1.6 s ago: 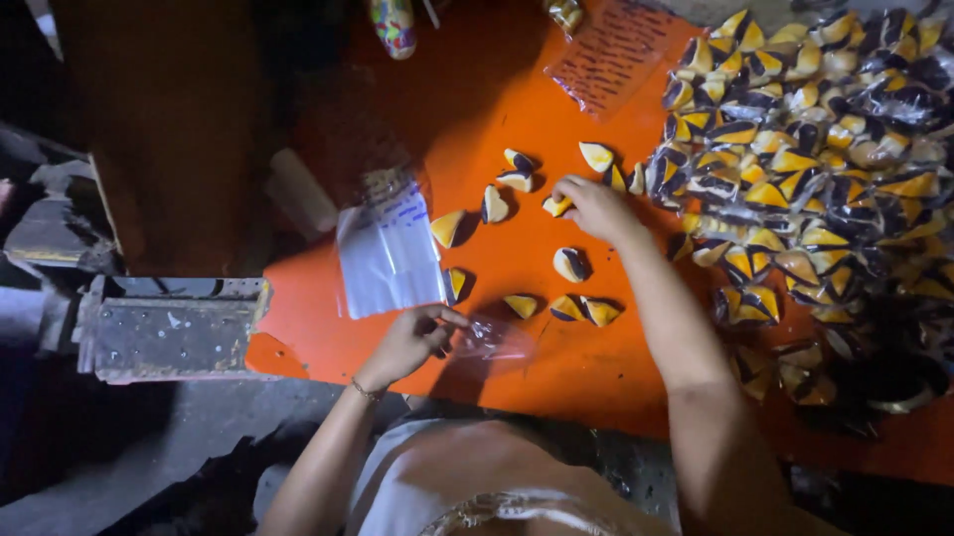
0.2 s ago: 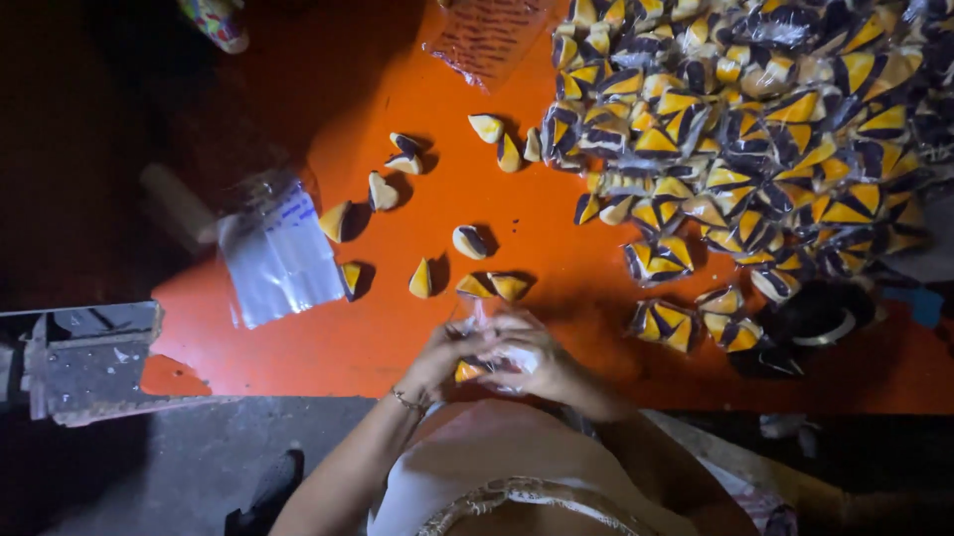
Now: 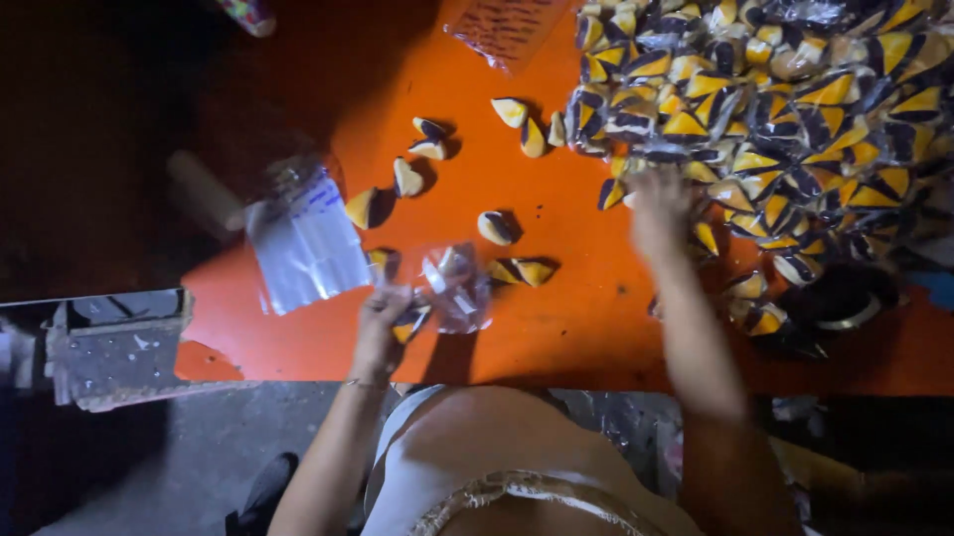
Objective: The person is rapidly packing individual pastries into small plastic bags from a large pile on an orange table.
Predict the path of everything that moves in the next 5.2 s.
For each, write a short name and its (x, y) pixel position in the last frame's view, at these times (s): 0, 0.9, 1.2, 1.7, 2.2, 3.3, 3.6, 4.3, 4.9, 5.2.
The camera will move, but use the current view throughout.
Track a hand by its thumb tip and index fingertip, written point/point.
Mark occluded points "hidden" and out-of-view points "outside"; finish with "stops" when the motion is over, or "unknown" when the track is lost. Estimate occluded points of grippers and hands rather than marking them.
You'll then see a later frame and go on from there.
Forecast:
clear plastic bag: (447, 293) (399, 317) (428, 329) (480, 309) (494, 340) (393, 316) (450, 308) (546, 334) (509, 423) (533, 437)
yellow and purple pastry: (408, 325) (359, 339) (396, 359) (462, 345) (489, 373) (375, 358) (433, 355) (548, 369) (535, 438) (528, 478)
yellow and purple pastry: (610, 194) (610, 194) (610, 194) (554, 223) (482, 323) (353, 322) (407, 313) (514, 313) (495, 380) (519, 385)
yellow and purple pastry: (634, 198) (596, 165) (551, 231) (567, 238) hidden hidden hidden hidden hidden hidden
yellow and purple pastry: (504, 271) (504, 271) (504, 271) (504, 271) (504, 271) (504, 271) (510, 187) hidden hidden hidden
yellow and purple pastry: (532, 137) (532, 137) (532, 137) (532, 137) (532, 137) (527, 145) (516, 171) hidden hidden hidden
left hand: (412, 286)/(413, 295) (363, 303)/(362, 314) (393, 320)/(395, 330) (450, 308)/(455, 313) (516, 345)/(506, 328) (374, 327)/(375, 322) (426, 313)/(425, 311) (560, 341)/(528, 310) (546, 428)/(536, 398) (550, 445)/(544, 407)
right hand: (630, 208)/(627, 182) (576, 169)/(590, 164) (539, 216)/(548, 183) (549, 236)/(561, 212) (495, 332)/(485, 316) (524, 160)/(518, 138) (503, 194)/(517, 165) (586, 333)/(583, 302) (520, 468)/(547, 443) (555, 470)/(559, 478)

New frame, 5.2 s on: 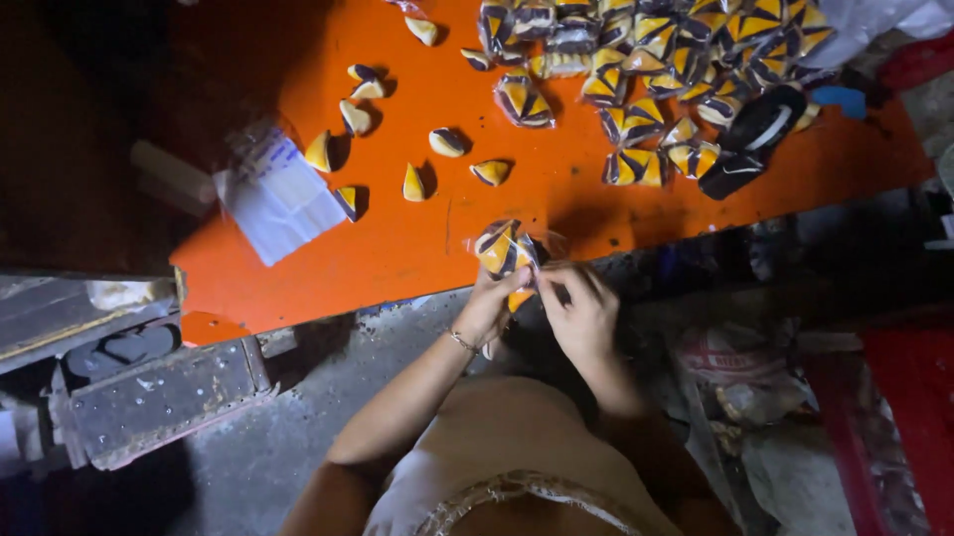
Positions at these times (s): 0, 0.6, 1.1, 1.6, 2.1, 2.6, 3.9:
clear plastic bag: (513, 259) (586, 229) (736, 169) (701, 180) (596, 199) (604, 264) (760, 218)
yellow and purple pastry: (519, 298) (585, 264) hidden hidden hidden hidden hidden
yellow and purple pastry: (495, 246) (562, 214) hidden hidden hidden hidden hidden
left hand: (530, 265)/(519, 246) (588, 240)/(583, 223) (724, 179)/(688, 140) (712, 116)/(691, 79) (592, 163)/(592, 181) (615, 261)/(612, 258) (743, 192)/(742, 171)
right hand: (537, 272)/(541, 273) (626, 256)/(645, 216) (766, 151)/(755, 154) (729, 145)/(715, 155) (618, 198)/(617, 196) (619, 249)/(607, 241) (751, 144)/(755, 149)

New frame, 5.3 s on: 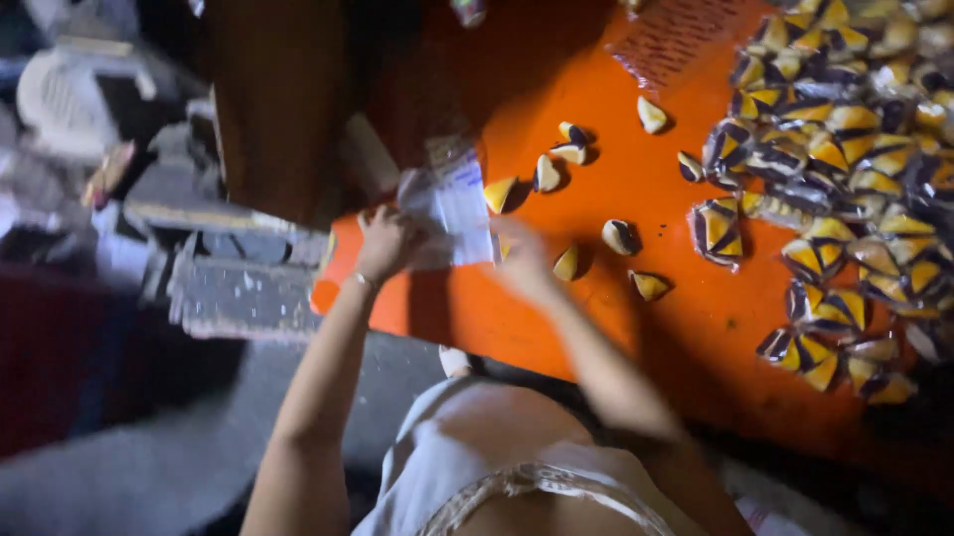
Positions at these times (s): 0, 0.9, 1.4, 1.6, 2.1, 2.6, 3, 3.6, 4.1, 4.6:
clear plastic bag: hidden (509, 292) (542, 346) (573, 354) (562, 298) (625, 300) (583, 333) (503, 339) (490, 309) (494, 278)
yellow and purple pastry: (690, 165) (690, 165) (690, 165) (690, 165) (617, 193) hidden hidden hidden hidden hidden
yellow and purple pastry: (650, 115) (650, 115) (650, 115) (636, 116) (619, 173) (594, 259) (569, 346) (488, 364) (472, 332) (463, 298)
yellow and purple pastry: (566, 264) (566, 264) (566, 264) (566, 264) (566, 264) (566, 264) (566, 264) (567, 262) (556, 305) (556, 305)
yellow and purple pastry: (568, 153) (568, 153) (568, 153) (568, 153) (568, 153) (568, 153) (568, 153) (568, 153) (590, 206) (623, 295)
left hand: (421, 244)/(418, 240) (488, 274)/(495, 267) (493, 337)/(516, 325) (525, 344)/(546, 325) (529, 280)/(542, 269) (613, 318)/(630, 297) (592, 324)/(585, 332) (477, 327)/(474, 332) (471, 293)/(470, 298) (467, 259)/(464, 268)
right hand: (490, 250)/(493, 221) (589, 253)/(588, 247) (639, 160)/(633, 143) (630, 126)/(640, 103) (610, 184)/(626, 165) (576, 313)/(593, 282) (576, 361)/(583, 331) (563, 265)/(572, 249) (590, 213)/(600, 196) (620, 287)/(625, 282)

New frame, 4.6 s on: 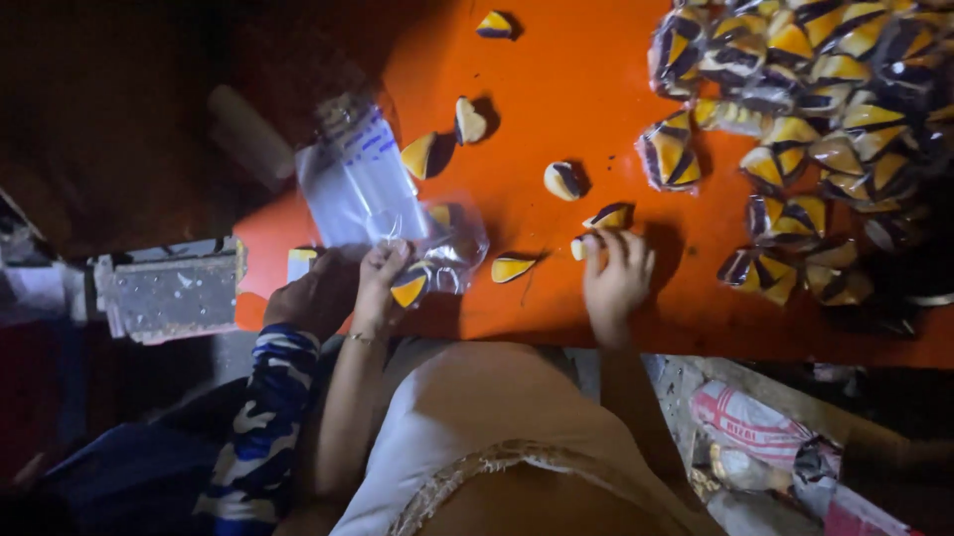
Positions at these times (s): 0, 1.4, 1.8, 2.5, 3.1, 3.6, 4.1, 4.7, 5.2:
clear plastic bag: (440, 259) (528, 304) (395, 292) (403, 250) (417, 266) (424, 261) (512, 295) (735, 352) (802, 413)
yellow and purple pastry: (408, 289) (532, 327) (381, 332) (371, 285) (389, 301) (393, 298) (506, 323) (713, 382) hidden
yellow and purple pastry: (511, 268) (509, 292) (347, 305) (346, 244) (363, 262) (371, 256) (500, 278) (694, 329) hidden
yellow and purple pastry: (440, 217) (440, 217) (429, 222) (484, 172) (489, 197) (484, 196) hidden hidden hidden
yellow and purple pastry: (470, 121) (470, 121) (470, 121) (495, 153) (487, 189) (489, 185) hidden hidden hidden
left hand: (404, 244)/(405, 254) (547, 301)/(533, 278) (374, 306)/(373, 292) (374, 248)/(376, 243) (390, 270)/(395, 260) (396, 261)/(398, 248) (530, 304)/(520, 268) (736, 355)/(727, 332) (800, 405)/(777, 351)
right hand: (578, 242)/(583, 235) (537, 288)/(526, 270) (426, 235)/(424, 214) (479, 152)/(490, 130) (488, 212)/(490, 198) (477, 203)/(504, 178) (535, 293)/(544, 271) (784, 371)/(788, 377) (821, 407)/(828, 411)

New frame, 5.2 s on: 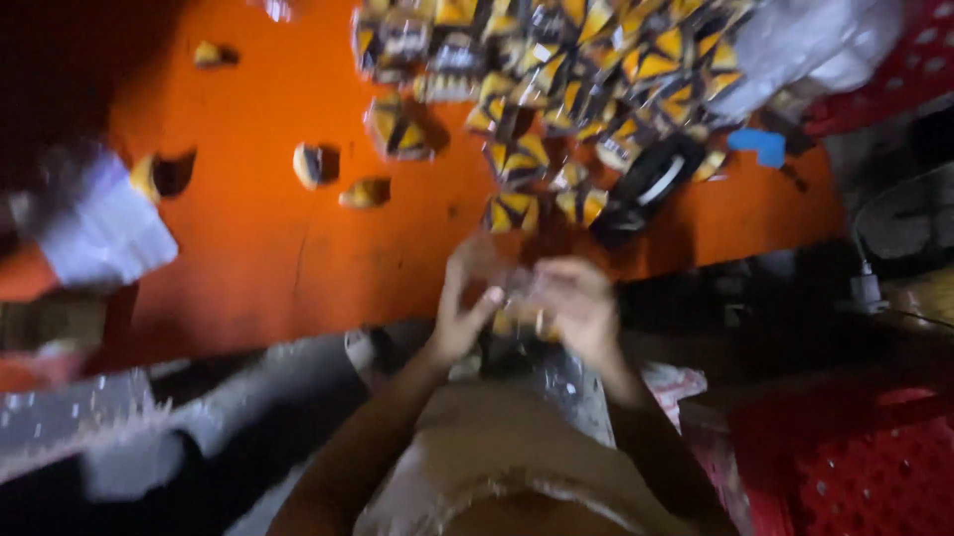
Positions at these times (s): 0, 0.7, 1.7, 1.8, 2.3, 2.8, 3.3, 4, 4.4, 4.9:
clear plastic bag: (520, 302) (469, 325) (535, 303) (565, 290) (564, 306) hidden hidden hidden hidden hidden
stack of banknotes: (48, 328) (48, 328) (48, 328) (48, 328) (48, 328) (48, 328) (48, 328) (89, 301) (204, 255) (174, 251)
folded yellow banknotes: hidden hidden hidden hidden hidden hidden hidden (137, 344) (238, 311) (239, 312)
left hand: (508, 294)/(481, 253) (469, 319)/(475, 320) (541, 264)/(530, 255) (561, 258)/(550, 250) (564, 292)/(553, 290) outside (91, 349)/outside (52, 315)/(48, 313) (156, 247)/(156, 252) (159, 244)/(158, 245)
right hand: (540, 293)/(537, 291) (479, 314)/(488, 290) (632, 202)/(633, 213) (625, 218)/(635, 222) (565, 285)/(570, 257) (614, 56)/(599, 29) (301, 290)/(294, 278) (70, 296)/(73, 283) (205, 245)/(210, 227) (207, 273)/(243, 240)

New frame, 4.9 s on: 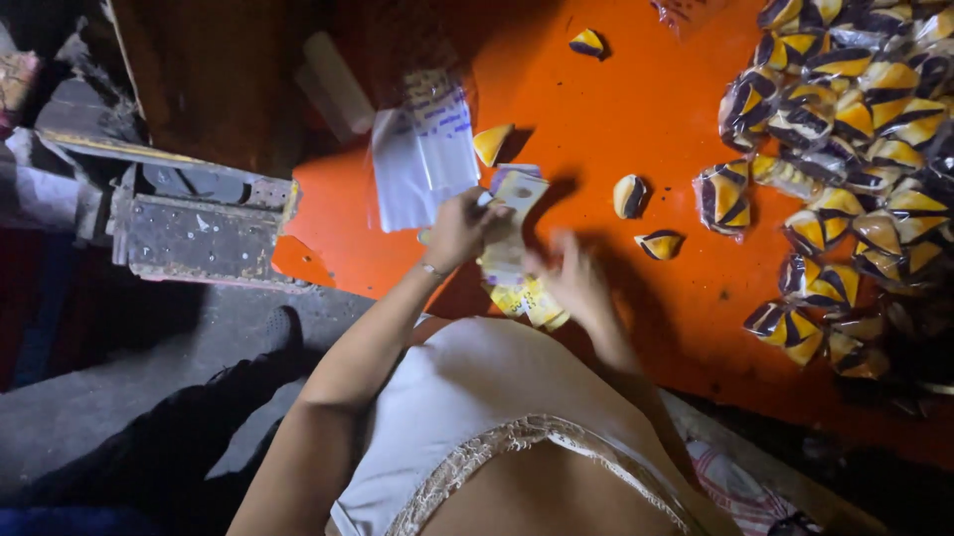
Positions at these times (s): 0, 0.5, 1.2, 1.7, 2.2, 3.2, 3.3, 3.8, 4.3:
stack of banknotes: (508, 223) (427, 218) (564, 266) (603, 283) (601, 283) (612, 306) (631, 311) (677, 299) (676, 297)
folded yellow banknotes: (528, 301) (502, 278) (518, 312) (518, 312) (518, 312) (525, 296) (548, 298) (583, 289) (594, 294)
white paper slip: hidden hidden (535, 237) (583, 258) (549, 265) hidden hidden hidden hidden
left hand: (501, 212)/(491, 208) (424, 205)/(410, 209) (540, 241)/(538, 249) (571, 267)/(568, 276) (535, 252)/(531, 259) (512, 285)/(507, 268) (537, 283)/(539, 270) (560, 282)/(556, 267) (577, 285)/(557, 260)
right hand: (525, 258)/(552, 233) (527, 276)/(516, 256) (563, 237)/(573, 224) (610, 262)/(613, 250) (606, 265)/(609, 247) (614, 280)/(608, 270) (635, 286)/(634, 270) (670, 283)/(688, 289) (680, 282)/(681, 282)

